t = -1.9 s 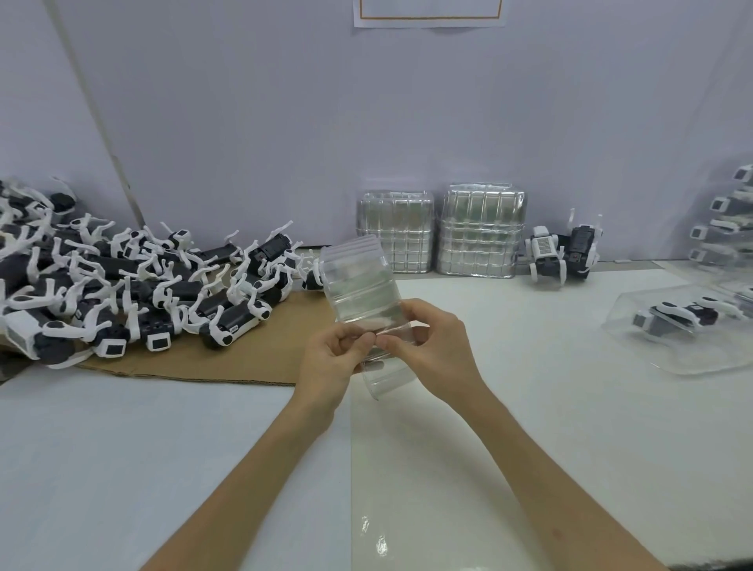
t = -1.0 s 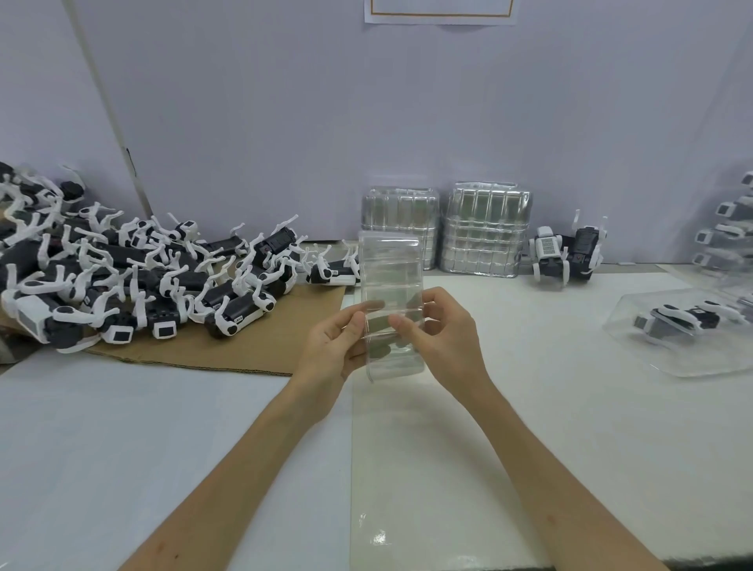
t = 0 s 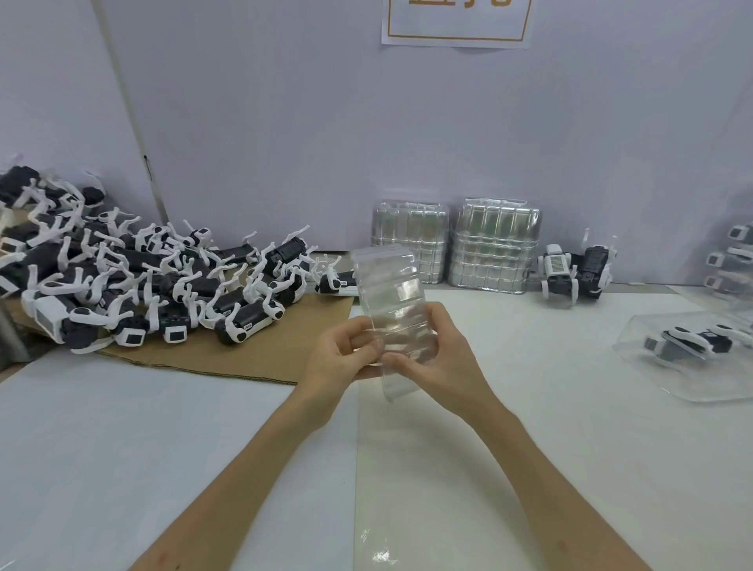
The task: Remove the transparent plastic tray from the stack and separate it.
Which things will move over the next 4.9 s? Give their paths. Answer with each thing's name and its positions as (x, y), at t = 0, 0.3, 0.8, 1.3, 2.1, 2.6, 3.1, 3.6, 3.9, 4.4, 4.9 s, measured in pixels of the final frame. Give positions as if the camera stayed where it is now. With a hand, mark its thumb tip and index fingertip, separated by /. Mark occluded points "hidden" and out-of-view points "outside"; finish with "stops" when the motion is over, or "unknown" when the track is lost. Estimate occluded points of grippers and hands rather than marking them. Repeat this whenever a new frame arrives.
clear plastic tray: (395, 318) (389, 312) (409, 303) (491, 333) (504, 303) stops
clear plastic tray: (393, 318) (384, 315) (393, 308) (328, 300) (389, 323) (386, 321) (376, 321) (365, 322) (355, 306) (315, 299) (356, 312)
clear plastic tray lid: (393, 318) (383, 315) (393, 308) (328, 300) (389, 323) (386, 321) (376, 320) (365, 321) (355, 306) (314, 299) (356, 311)
clear plastic tray: (393, 318) (384, 315) (393, 308) (328, 300) (389, 323) (386, 321) (376, 321) (370, 318) (428, 265) (434, 336) (471, 336)
left hand: (381, 339)/(396, 321) (389, 348)/(407, 330) (378, 336)/(394, 329) (327, 312)/(331, 303) (387, 349)/(393, 345) (386, 343)/(392, 339) (382, 344)/(394, 335) (389, 338)/(368, 350) (340, 317)/(351, 319) (313, 300)/(321, 307) (364, 327)/(373, 313)
right hand: (383, 352)/(402, 319) (372, 366)/(399, 306) (411, 333)/(441, 279) (496, 356)/(488, 310) (390, 347)/(411, 341) (392, 342)/(401, 330) (390, 347)/(391, 324) (391, 344)/(395, 319) (447, 314)/(455, 289) (450, 352)/(436, 319) (382, 346)/(383, 327)

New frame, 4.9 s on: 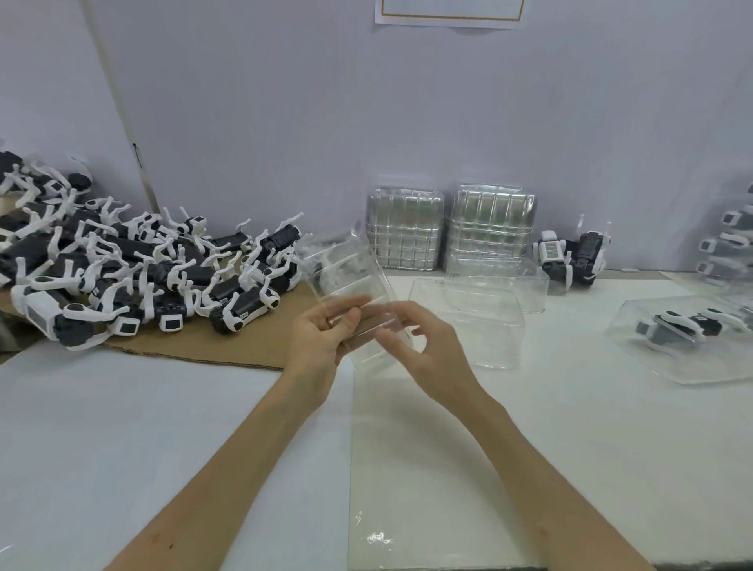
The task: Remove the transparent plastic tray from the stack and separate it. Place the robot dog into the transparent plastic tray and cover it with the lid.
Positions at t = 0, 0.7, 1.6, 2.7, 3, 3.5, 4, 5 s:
clear plastic tray: (351, 297) (346, 298) (373, 292) (403, 398) (403, 398) (403, 398) (403, 398) (423, 407)
clear plastic tray lid: (351, 297) (429, 221) (473, 305) stops
black and white robot dog: (244, 305) (244, 305) (244, 305) (297, 261) (366, 255) (446, 275) (466, 281) (414, 323)
left hand: (359, 313)/(368, 299) (297, 280)/(321, 300) (307, 304)/(331, 313) (295, 281)/(298, 287) (384, 311)/(374, 311) (386, 316)/(389, 323) (365, 335)/(372, 321) (363, 347)/(379, 342)
right hand: (377, 332)/(378, 312) (461, 283)/(475, 246) (428, 299)/(425, 280) (465, 308)/(453, 302) (442, 292)/(438, 281) (435, 285)/(436, 267) (466, 283)/(462, 271) (421, 328)/(416, 297)

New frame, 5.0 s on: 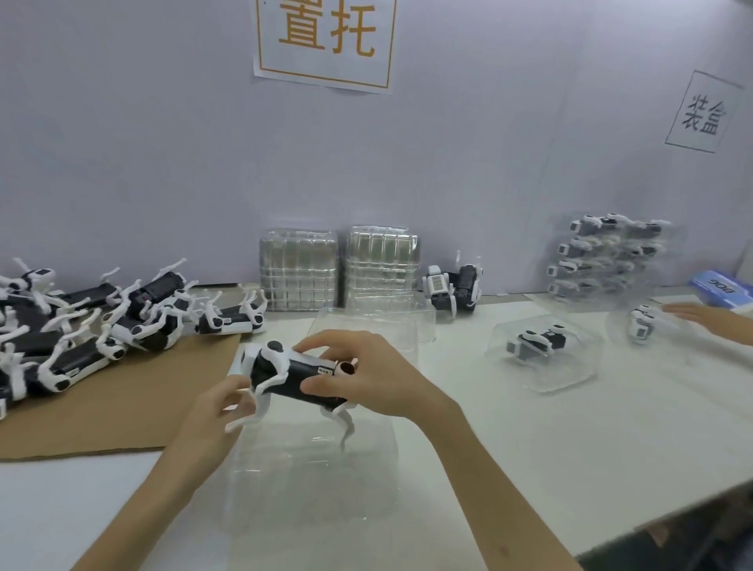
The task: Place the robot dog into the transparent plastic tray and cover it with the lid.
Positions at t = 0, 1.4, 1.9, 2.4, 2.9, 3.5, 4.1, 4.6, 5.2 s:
clear plastic tray: (313, 465) (299, 458) (296, 399) (292, 396) (296, 394) (285, 405) (300, 432) (260, 397) (283, 398)
clear plastic tray lid: (365, 339) (365, 339) (365, 339) (365, 339) (365, 339) (360, 355) (318, 452) (278, 404) (292, 407)
black and white robot dog: (296, 377) (312, 424) (297, 388) (295, 384) (299, 385) (287, 394) (302, 427) (266, 384) (285, 385)
left hand: (248, 407)/(267, 399) (265, 395)/(256, 400) (238, 359)/(242, 343) (287, 403)/(250, 347) (292, 406)/(249, 340) (261, 382)/(256, 385) (275, 396)/(274, 409) (248, 370)/(221, 350) (240, 372)/(222, 361)
right hand: (303, 381)/(297, 349) (337, 372)/(331, 377) (358, 357)/(344, 356) (335, 392)/(350, 337) (338, 384)/(356, 334) (382, 342)/(390, 326) (357, 381)/(356, 367) (313, 373)/(314, 355) (329, 367)/(342, 350)

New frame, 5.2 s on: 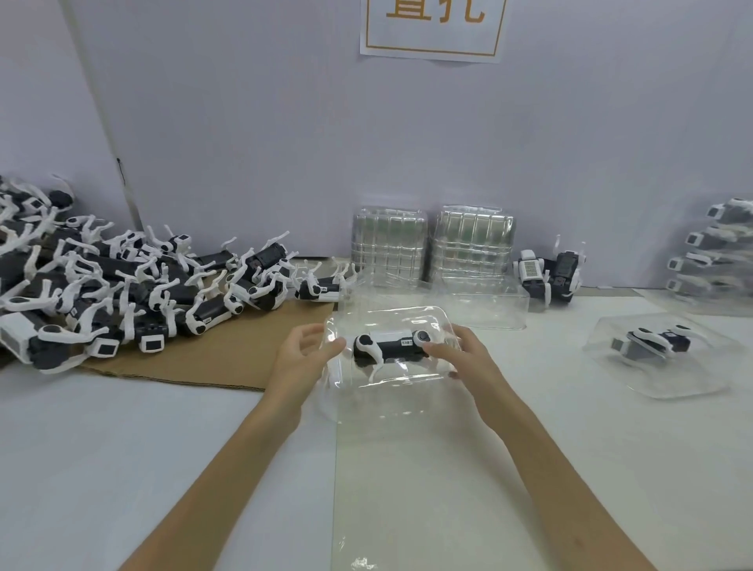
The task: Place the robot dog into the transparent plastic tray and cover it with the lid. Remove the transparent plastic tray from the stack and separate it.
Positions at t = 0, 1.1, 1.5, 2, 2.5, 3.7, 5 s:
clear plastic tray: (391, 359) (468, 370) (493, 372) (577, 361) (616, 359) (602, 357) (602, 357)
clear plastic tray lid: (391, 371) (469, 378) (493, 383) (577, 370) (617, 366) (602, 365) (602, 365)
clear plastic tray: (394, 306) (394, 306) (394, 306) (394, 306) (394, 306) (370, 297) (324, 271)
clear plastic tray lid: (394, 306) (394, 306) (394, 306) (394, 306) (394, 306) (372, 298) (384, 303)
black and white robot dog: (389, 348) (463, 354) (482, 353) (570, 346) (610, 342) stops
robot dog packed in clear tray: (653, 344) (653, 344) (653, 344) (653, 344) (693, 339) (683, 339) (683, 339)
left hand: (342, 334)/(327, 323) (351, 350)/(362, 345) (326, 336)/(339, 328) (331, 341)/(344, 333) (334, 343)/(348, 337) (367, 338)/(371, 335) (335, 324)/(350, 323)
right hand: (422, 340)/(433, 326) (494, 341)/(468, 320) (383, 358)/(404, 329) (478, 344)/(498, 326) (524, 340)/(539, 331) (408, 322)/(407, 318) (401, 322)/(404, 296)

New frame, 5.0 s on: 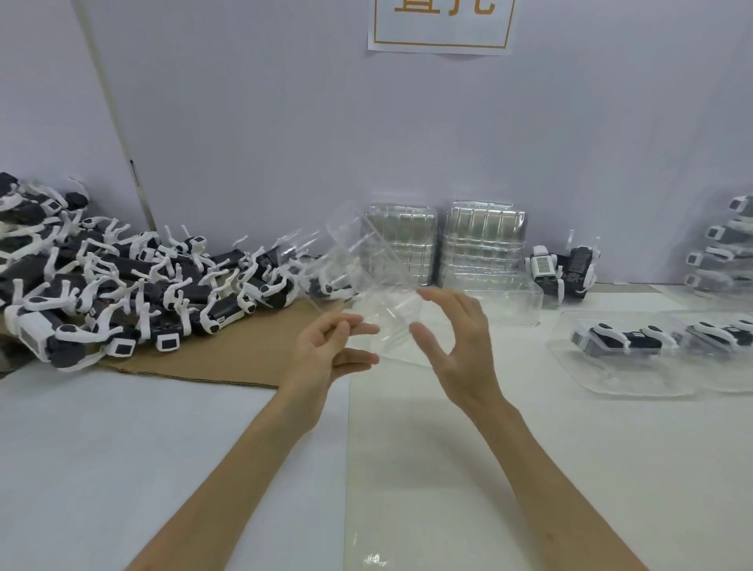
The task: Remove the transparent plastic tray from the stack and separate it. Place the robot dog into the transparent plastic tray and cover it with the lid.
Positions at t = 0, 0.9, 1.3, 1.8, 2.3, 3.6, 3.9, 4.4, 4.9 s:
clear plastic tray: (335, 268) (400, 398) (400, 398) (400, 398) (400, 398) (400, 398) (405, 407) (405, 402) (381, 351)
clear plastic tray lid: (394, 300) (425, 329) stops
black and white robot dog: (225, 310) (227, 306) (235, 305) (340, 242) (456, 286) (406, 354) (402, 360) (405, 370) (384, 341)
left hand: (345, 322)/(360, 321) (220, 319)/(215, 317) (212, 289)/(221, 291) (302, 255)/(312, 256) (355, 327)/(361, 298) (351, 351)/(368, 337) (343, 353)/(365, 339) (362, 358)/(350, 331) (332, 335)/(333, 297)
right hand: (412, 320)/(415, 293) (431, 377)/(415, 360) (451, 357)/(435, 354) (418, 302)/(415, 284) (453, 292)/(460, 277) (417, 345)/(410, 333) (408, 353)/(404, 342) (419, 329)/(416, 334) (433, 313)/(419, 313)

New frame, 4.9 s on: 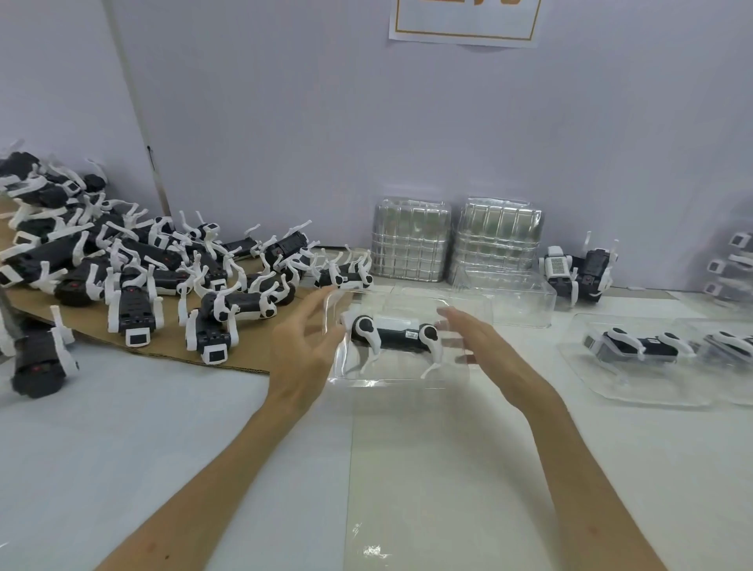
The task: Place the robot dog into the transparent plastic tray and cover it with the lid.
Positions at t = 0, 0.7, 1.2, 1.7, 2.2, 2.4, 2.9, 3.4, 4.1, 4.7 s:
clear plastic tray: (394, 341) (385, 331) (353, 318) (368, 325) (366, 321) (364, 321) (364, 320) (351, 316) (308, 291) (363, 316)
clear plastic tray lid: (438, 325) (438, 325) (438, 325) (438, 325) (438, 325) (438, 325) (438, 325) (438, 325) (413, 321) (403, 315)
black and white robot dog: (393, 334) (385, 324) (355, 310) (366, 317) (363, 312) (361, 313) (360, 311) (350, 306) (305, 286) (365, 310)
left hand: (341, 325)/(344, 288) (367, 329)/(343, 289) (345, 314)/(300, 290) (361, 322)/(312, 286) (364, 321)/(311, 284) (363, 320)/(310, 283) (363, 320)/(309, 285) (344, 309)/(289, 285) (285, 288)/(268, 299) (340, 305)/(334, 306)
right hand: (445, 308)/(430, 308) (421, 324)/(438, 275) (391, 341)/(388, 321) (382, 385)/(357, 346) (376, 389)/(363, 355) (372, 386)/(358, 348) (380, 385)/(359, 342) (372, 381)/(354, 343) (430, 351)/(432, 314) (460, 311)/(447, 298)

